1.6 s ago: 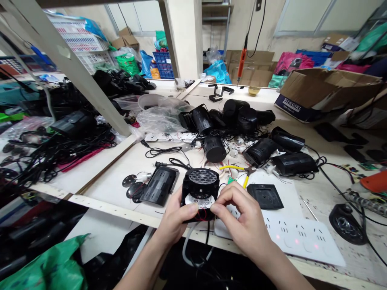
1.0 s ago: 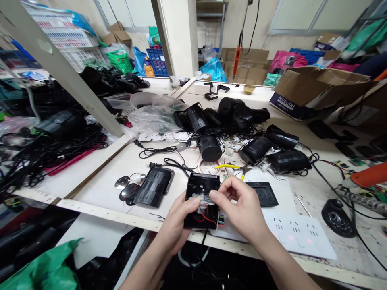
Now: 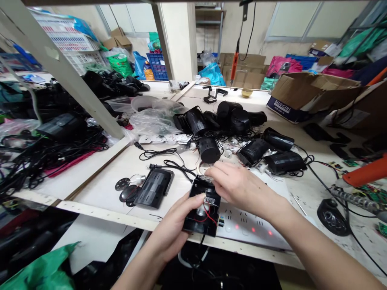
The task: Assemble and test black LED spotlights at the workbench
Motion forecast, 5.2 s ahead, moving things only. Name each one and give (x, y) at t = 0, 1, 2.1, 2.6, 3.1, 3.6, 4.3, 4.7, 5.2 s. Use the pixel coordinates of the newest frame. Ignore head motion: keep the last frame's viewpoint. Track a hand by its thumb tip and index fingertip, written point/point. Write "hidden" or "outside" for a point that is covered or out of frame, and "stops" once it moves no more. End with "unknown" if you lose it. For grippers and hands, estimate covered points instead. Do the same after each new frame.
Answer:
open black LED spotlight with power cord: (203, 206) (187, 187) (181, 189) (193, 194) (186, 187) (171, 186) (177, 192) (173, 189) (177, 188)
left hand: (206, 195)/(210, 193) (186, 177)/(190, 182) (181, 176)/(185, 183) (194, 180)/(200, 185) (190, 205)/(190, 183) (179, 206)/(175, 180) (187, 207)/(176, 183) (187, 201)/(172, 185) (186, 203)/(177, 182)
right hand: (216, 179)/(209, 183) (221, 174)/(216, 176) (202, 210)/(196, 214) (202, 211)/(193, 218) (209, 212)/(191, 198) (203, 204)/(199, 204) (207, 205)/(197, 204) (202, 207)/(193, 202) (202, 208)/(189, 202)

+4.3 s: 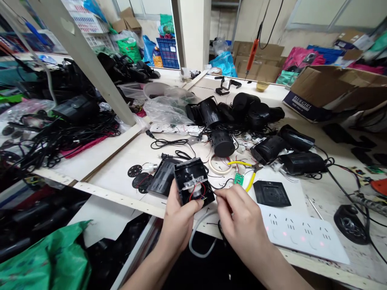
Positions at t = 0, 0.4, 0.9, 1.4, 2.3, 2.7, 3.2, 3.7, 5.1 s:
open black LED spotlight with power cord: (193, 184) (190, 180) (193, 179) (199, 182) (213, 198) (215, 201) (217, 199) (215, 197) (230, 193)
left hand: (205, 200)/(192, 175) (205, 193)/(188, 176) (203, 196)/(192, 174) (201, 198)/(201, 181) (218, 220)/(219, 188) (208, 216)/(219, 182) (213, 220)/(220, 183) (210, 199)/(212, 184) (224, 186)/(220, 182)
right hand: (224, 199)/(213, 197) (219, 200)/(209, 195) (219, 202)/(205, 194) (215, 210)/(207, 203) (216, 211)/(206, 206) (220, 206)/(214, 210) (219, 197)/(218, 206) (231, 196)/(216, 189) (225, 217)/(220, 192)

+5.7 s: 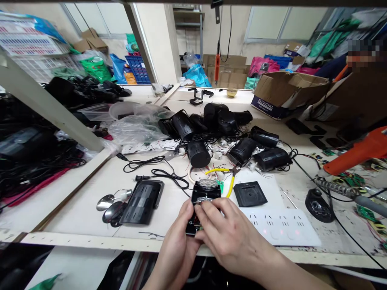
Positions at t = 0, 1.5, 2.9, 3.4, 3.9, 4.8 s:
open black LED spotlight with power cord: (204, 207) (209, 216) (181, 199) (171, 199) (183, 200) (203, 201)
left hand: (195, 203)/(198, 197) (207, 222)/(204, 200) (189, 205)/(180, 191) (186, 211)/(168, 189) unknown
right hand: (201, 230)/(195, 211) (209, 223)/(207, 225) (203, 242)/(197, 244) (192, 246)/(189, 260) (225, 202)/(226, 214) (247, 205)/(248, 215)

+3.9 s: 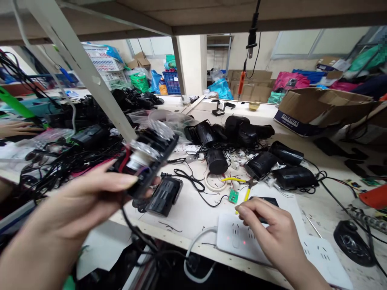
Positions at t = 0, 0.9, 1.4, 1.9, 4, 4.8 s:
open black LED spotlight with power cord: (202, 198) (219, 204) (222, 207) (218, 213) (228, 205) (211, 194)
right hand: (241, 207)/(242, 219) (263, 216)/(263, 228) (251, 199)/(246, 197) (234, 195)/(223, 191) (240, 190)/(236, 199) (226, 173)/(219, 185)

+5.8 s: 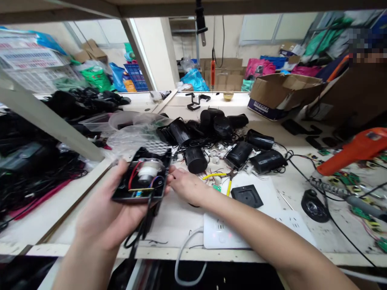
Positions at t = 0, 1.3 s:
open black LED spotlight with power cord: (144, 176) (303, 289)
left hand: (129, 163)/(153, 159) (292, 257)/(316, 284)
right hand: (170, 182)/(168, 186) (315, 222)/(298, 224)

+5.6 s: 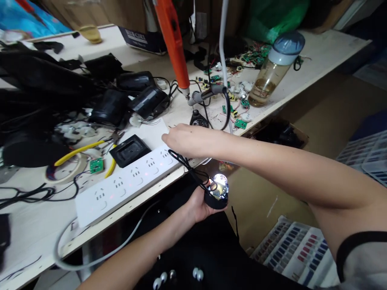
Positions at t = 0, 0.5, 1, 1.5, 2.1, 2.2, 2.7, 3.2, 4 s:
open black LED spotlight with power cord: (216, 192) (203, 213) outside outside outside outside outside outside outside
left hand: (210, 181)/(224, 188) (194, 191)/(204, 199) outside outside outside outside outside outside outside
right hand: (174, 141)/(172, 150) (142, 137)/(152, 142) (70, 148)/(97, 149) (99, 139)/(97, 144) outside outside outside unknown

